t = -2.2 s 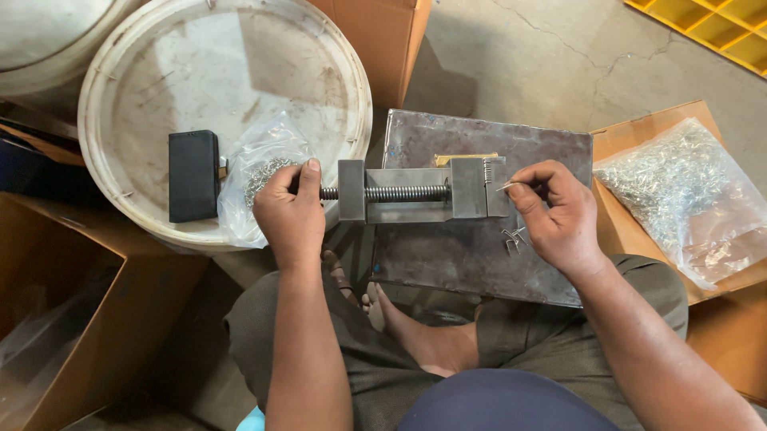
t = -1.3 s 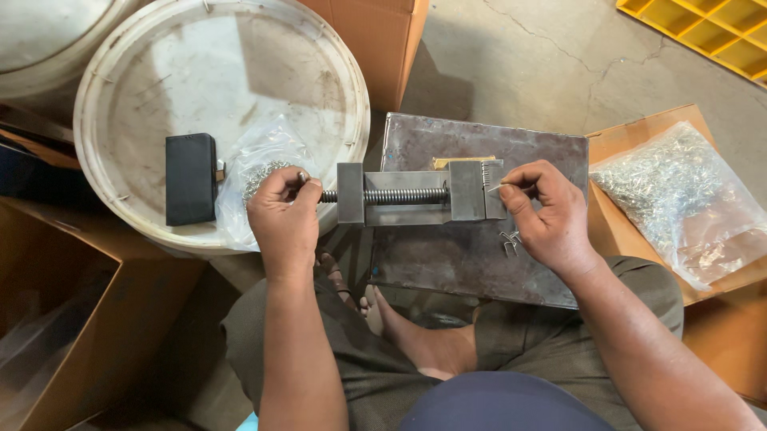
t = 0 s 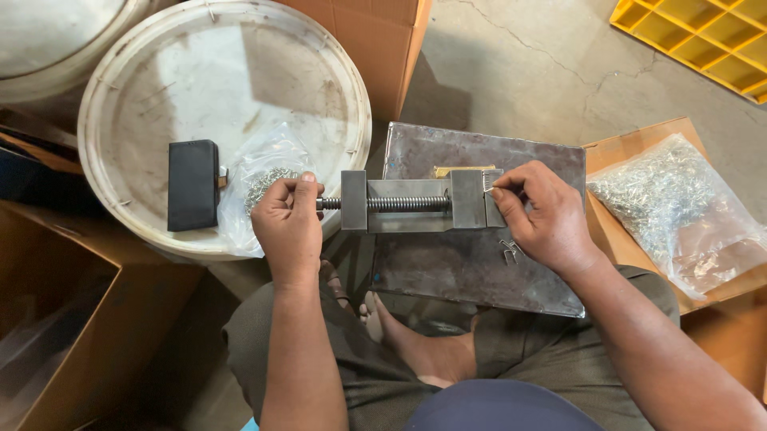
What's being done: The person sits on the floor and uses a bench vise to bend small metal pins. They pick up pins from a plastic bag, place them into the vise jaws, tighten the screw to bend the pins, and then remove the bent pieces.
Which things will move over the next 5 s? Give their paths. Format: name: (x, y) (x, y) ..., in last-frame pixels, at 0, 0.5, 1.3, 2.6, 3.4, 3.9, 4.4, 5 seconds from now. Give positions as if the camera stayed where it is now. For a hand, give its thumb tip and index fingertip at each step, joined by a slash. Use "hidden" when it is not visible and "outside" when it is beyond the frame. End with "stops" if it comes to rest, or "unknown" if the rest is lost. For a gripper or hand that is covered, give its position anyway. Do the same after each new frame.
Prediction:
left hand: (308, 175)/(319, 188) (300, 175)/(315, 185) (305, 179)/(314, 184) (306, 179)/(304, 183) (457, 335)/(431, 330) (446, 352)/(431, 339) (542, 367)/(526, 362) (501, 311)/(495, 310)
right hand: (498, 190)/(503, 187) (497, 192)/(502, 188) (495, 188)/(502, 185) (502, 198)/(503, 188) (554, 256)/(555, 244) (553, 260)/(554, 246) (528, 265)/(522, 245) (514, 250)/(511, 240)

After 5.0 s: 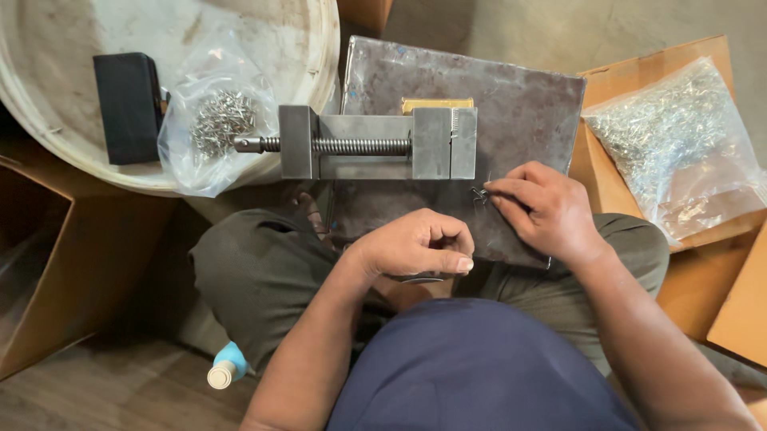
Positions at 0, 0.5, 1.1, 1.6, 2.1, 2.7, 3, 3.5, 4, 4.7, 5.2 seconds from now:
small metal pin: hidden (475, 191) (476, 190) (479, 219) (476, 138) (455, 129) hidden hidden hidden hidden hidden
left hand: (467, 270)/(462, 266) (465, 262)/(457, 257) (476, 229)/(469, 230) (474, 227)/(474, 237) (470, 228)/(475, 220) (471, 224)/(476, 216) (463, 215)/(467, 214) (467, 213)/(465, 222) (468, 217)/(465, 223) (469, 221)/(466, 225) (473, 223)/(475, 230)
right hand: (495, 199)/(493, 188) (480, 206)/(481, 193) (482, 196)/(486, 187) (490, 223)/(488, 214) (489, 142)/(493, 133) (469, 135)/(469, 121) (508, 161)/(510, 152) (492, 205)/(493, 195) (489, 205)/(485, 189) (490, 207)/(497, 197) (486, 217)/(493, 208)

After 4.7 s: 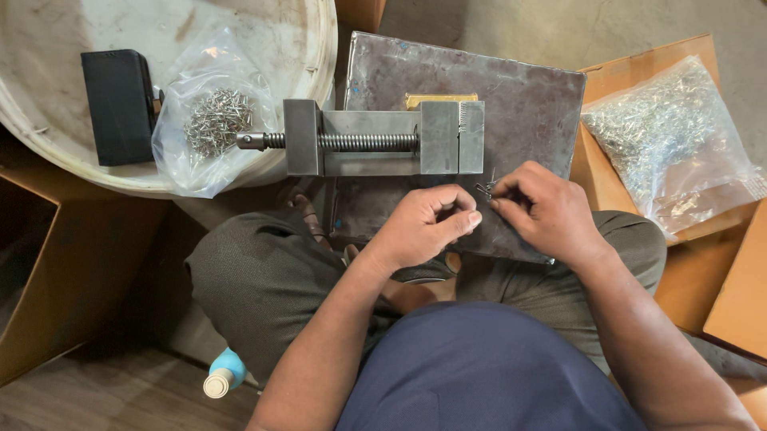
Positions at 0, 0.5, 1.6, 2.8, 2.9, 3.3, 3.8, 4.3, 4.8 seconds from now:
small metal pin: (491, 196) (485, 209) (463, 127) hidden hidden hidden hidden hidden hidden
small metal pin: hidden hidden hidden hidden hidden hidden (495, 181) (495, 179) (489, 213)
left hand: (477, 218)/(473, 222) (482, 220)/(482, 226) (483, 225)/(482, 214) (479, 216)/(477, 219) (479, 215)/(477, 220) (480, 215)/(475, 221) (480, 215)/(477, 220) (484, 218)/(479, 219) (485, 218)/(489, 218)
right hand: (496, 203)/(502, 193) (492, 213)/(499, 204) (479, 127)/(480, 120) (514, 182)/(515, 173) (509, 180)/(511, 169) (501, 171)/(507, 163) (500, 186)/(505, 173) (501, 181)/(507, 177) (503, 203)/(497, 211)

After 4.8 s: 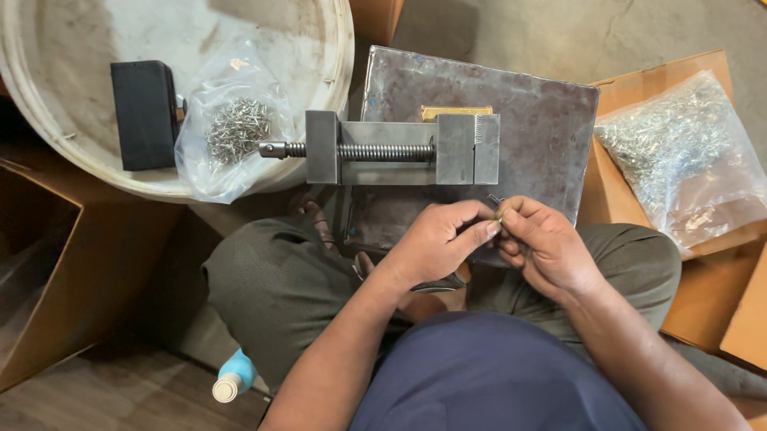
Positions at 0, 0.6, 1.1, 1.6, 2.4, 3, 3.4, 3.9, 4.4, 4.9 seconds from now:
small metal pin: (500, 221) (494, 225) (496, 158) (473, 147) (490, 223) (491, 186) (471, 152) stops
left hand: (496, 226)/(499, 226) (487, 227)/(492, 242) (485, 222)/(484, 240) (487, 227)/(483, 243) (483, 222)/(485, 238) (488, 225)/(490, 238) (495, 234)/(494, 241) stops
right hand: (513, 212)/(507, 220) (501, 232)/(505, 224) (511, 163)/(513, 153) (487, 154)/(487, 142) (500, 234)/(501, 217) (506, 189)/(512, 180) (483, 157)/(485, 147) (483, 156)/(483, 146) (485, 155)/(484, 144) (491, 154)/(493, 142)

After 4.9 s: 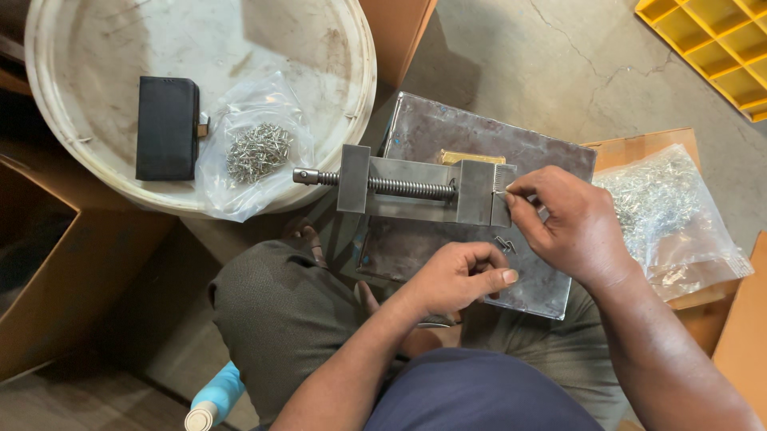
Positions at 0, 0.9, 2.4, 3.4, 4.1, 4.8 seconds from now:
small metal pin: (499, 193) (496, 204) (488, 206) (488, 206) hidden hidden
small metal pin: hidden hidden (514, 240) (505, 265) (494, 208) (493, 206)
left hand: (511, 276)/(507, 281) (513, 275)/(505, 280) (503, 272)/(499, 278) (509, 277)/(505, 277) (503, 269)/(503, 267) (495, 266)/(488, 273)
right hand: (513, 200)/(516, 189) (505, 212)/(509, 202) (525, 245)/(524, 238) (516, 267)/(512, 260) (506, 218)/(509, 208) (521, 237)/(522, 227)

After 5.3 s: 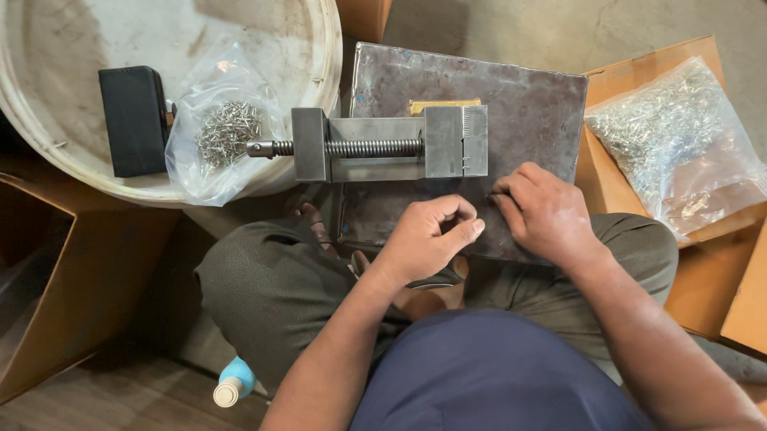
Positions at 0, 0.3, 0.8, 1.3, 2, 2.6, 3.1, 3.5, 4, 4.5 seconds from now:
small metal pin: (493, 195) (491, 199) (482, 215) (471, 164) (466, 164) stops
small metal pin: hidden hidden hidden hidden hidden (491, 193) (494, 187) (492, 195) (495, 195) (488, 218)
left hand: (480, 225)/(472, 229) (483, 217)/(480, 217) (474, 218)/(480, 233) (473, 214)/(477, 214) (471, 215)/(476, 213) (472, 212)/(476, 212) (477, 216)/(477, 213) (477, 216)/(478, 215) (481, 218)/(481, 218) (485, 227)/(485, 225)
right hand: (496, 198)/(499, 191) (500, 201)/(501, 197) (491, 219)/(495, 210) (485, 166)/(487, 159) (507, 168)/(505, 157) (499, 197)/(501, 188) (501, 192)/(505, 187) (497, 202)/(501, 189) (500, 197)/(503, 191) (496, 216)/(496, 209)

